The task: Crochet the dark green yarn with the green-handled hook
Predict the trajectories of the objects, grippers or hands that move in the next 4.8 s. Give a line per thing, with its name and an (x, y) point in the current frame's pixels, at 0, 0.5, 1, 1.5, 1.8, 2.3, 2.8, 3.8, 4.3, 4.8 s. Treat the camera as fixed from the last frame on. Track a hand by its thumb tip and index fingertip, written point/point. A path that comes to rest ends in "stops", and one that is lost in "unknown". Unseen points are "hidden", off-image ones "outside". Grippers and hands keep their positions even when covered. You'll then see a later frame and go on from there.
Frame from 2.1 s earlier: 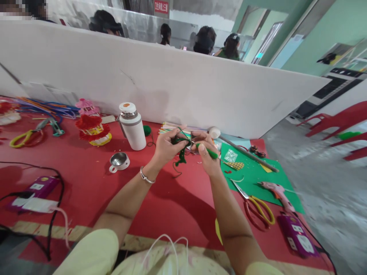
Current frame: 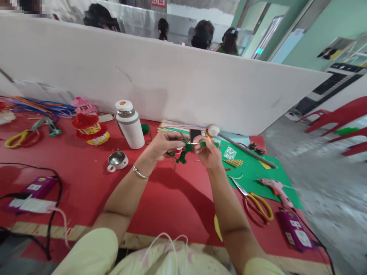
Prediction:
green-handled crochet hook: (208, 144) (208, 148) (208, 154) (196, 158) (194, 155) (208, 152) (203, 147) (209, 154) (209, 154) (210, 149)
dark green crochet piece: (182, 154) (179, 157) (181, 154) (182, 148) (178, 149) (177, 159) (184, 150) (184, 150) (185, 152) (189, 147)
left hand: (187, 145)/(189, 138) (186, 149)/(188, 147) (185, 145)/(185, 148) (184, 140)/(184, 135) (180, 144)/(184, 139) (179, 150)/(186, 148) (187, 142)/(188, 138) (188, 144)/(193, 137) (188, 144)/(193, 137) (191, 140)/(190, 136)
right hand: (206, 138)/(197, 145) (201, 145)/(194, 152) (195, 148)/(190, 155) (186, 151)/(183, 142) (185, 156)/(182, 147) (194, 151)/(190, 157) (196, 142)/(188, 147) (197, 146)/(190, 150) (199, 144)/(190, 151) (201, 140)/(191, 143)

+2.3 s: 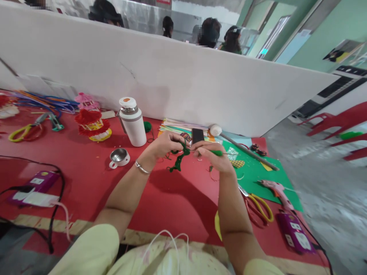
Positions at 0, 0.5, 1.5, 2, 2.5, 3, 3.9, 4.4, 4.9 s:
green-handled crochet hook: (211, 152) (206, 146) (212, 153) (212, 153) (213, 149) (212, 151) (211, 154) (207, 145) (203, 142)
dark green crochet piece: (179, 158) (187, 149) (187, 148) (188, 151) (192, 146) (187, 145) (176, 151) (186, 151) (186, 149)
left hand: (182, 149)/(188, 147) (191, 141)/(191, 137) (192, 143)/(196, 136) (191, 143)/(196, 136) (194, 139)/(193, 135) (193, 138)/(191, 133) (184, 141)/(187, 136) (193, 141)/(193, 137) (194, 140)/(191, 135)
right hand: (198, 150)/(193, 156) (199, 141)/(191, 146) (201, 145)/(193, 149) (203, 143)/(193, 150) (205, 139)/(194, 142) unknown

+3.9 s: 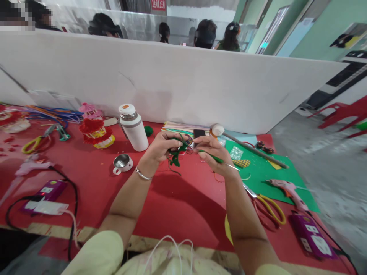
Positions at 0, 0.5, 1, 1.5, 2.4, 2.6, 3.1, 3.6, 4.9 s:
green-handled crochet hook: (211, 156) (207, 147) (203, 144) (205, 143) (214, 154) (213, 154) (215, 155) (212, 158) (215, 155)
dark green crochet piece: (175, 154) (185, 154) (186, 152) (184, 151) (182, 149) (181, 150) (183, 150) (184, 151) (190, 152)
left hand: (183, 144)/(186, 139) (192, 144)/(192, 139) (193, 142)/(190, 138) (190, 138)/(188, 134) (189, 138)/(187, 129) (189, 138)/(187, 130) (191, 139)/(189, 132) (194, 141)/(192, 133) (194, 144)/(192, 124)
right hand: (200, 155)/(192, 152) (205, 139)/(195, 137) (206, 138)/(196, 138) (207, 138)/(197, 137) (204, 144)/(194, 148) (204, 146)/(192, 148) (205, 147)/(195, 151) (197, 148)/(192, 145) (204, 145)/(199, 143)

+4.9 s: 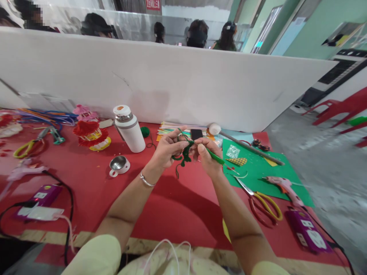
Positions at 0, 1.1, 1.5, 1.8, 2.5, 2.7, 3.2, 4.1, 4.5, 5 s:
green-handled crochet hook: (211, 154) (209, 151) (205, 155) (211, 151) (214, 148) (211, 146) (211, 146) (203, 159) (201, 161) (203, 156)
dark green crochet piece: (186, 152) (187, 153) (187, 152) (190, 160) (185, 157) (186, 158) (185, 158) (189, 157) (184, 154) (184, 157)
left hand: (190, 144)/(187, 124) (192, 145)/(184, 122) (194, 147)/(182, 123) (194, 148)/(195, 132) (190, 148)/(189, 130) (191, 149)/(189, 128) (191, 150)/(191, 129) (192, 146)/(189, 130) stops
right hand: (199, 145)/(195, 143) (199, 142)/(194, 145) (195, 143)/(193, 141) (203, 143)/(197, 145) (199, 143)/(194, 148) (199, 139)/(194, 146) (199, 140)/(195, 147) (191, 150)/(190, 148) (190, 152)/(189, 147) (192, 153)/(188, 149)

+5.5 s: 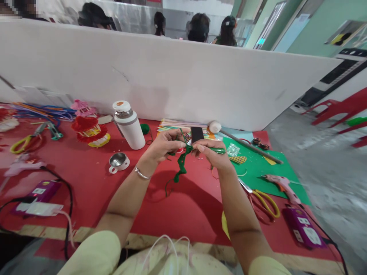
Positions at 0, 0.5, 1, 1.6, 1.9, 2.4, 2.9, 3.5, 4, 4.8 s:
green-handled crochet hook: (211, 150) (211, 149) (209, 149) (211, 144) (214, 145) (209, 147) (204, 153) (210, 147) (215, 151) (208, 150)
dark green crochet piece: (182, 161) (183, 161) (187, 157) (188, 154) (190, 152) (189, 147) (186, 145) (185, 151) (182, 153) (185, 150)
left hand: (187, 146)/(191, 133) (188, 146)/(191, 139) (191, 147)/(192, 132) (193, 143)/(191, 129) (195, 144)/(192, 129) (192, 142)/(188, 126) (193, 139)/(188, 126) (189, 144)/(191, 135) (186, 144)/(190, 136) (191, 140)/(190, 131)
right hand: (197, 147)/(193, 148) (197, 147)/(192, 148) (195, 147)/(192, 144) (205, 135)/(196, 139) (208, 132)/(198, 139) (195, 144)/(195, 140) (195, 145)/(194, 141) (198, 145)/(197, 142) (202, 151)/(198, 150) (194, 146)/(191, 142)

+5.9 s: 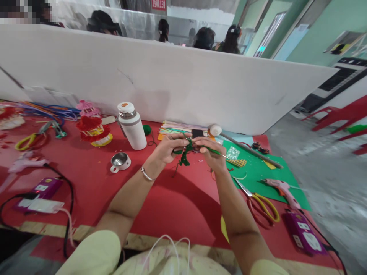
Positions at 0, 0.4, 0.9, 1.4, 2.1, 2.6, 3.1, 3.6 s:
green-handled crochet hook: (211, 150) (211, 152) (214, 152) (212, 149) (209, 145) (202, 136) (206, 137) (205, 135)
dark green crochet piece: (185, 154) (182, 155) (179, 157) (186, 149) (188, 155) (186, 150) (191, 151) (193, 151)
left hand: (190, 143)/(191, 138) (189, 144)/(191, 139) (186, 148)/(190, 143) (193, 143)/(190, 129) (194, 140)/(192, 136) (190, 135)/(185, 138) stops
right hand: (199, 150)/(195, 145) (198, 154)/(196, 146) (204, 155)/(199, 151) (198, 146)/(195, 142) (200, 140)/(194, 142) (194, 142)/(191, 144) (196, 140)/(195, 144) (200, 143)/(197, 143)

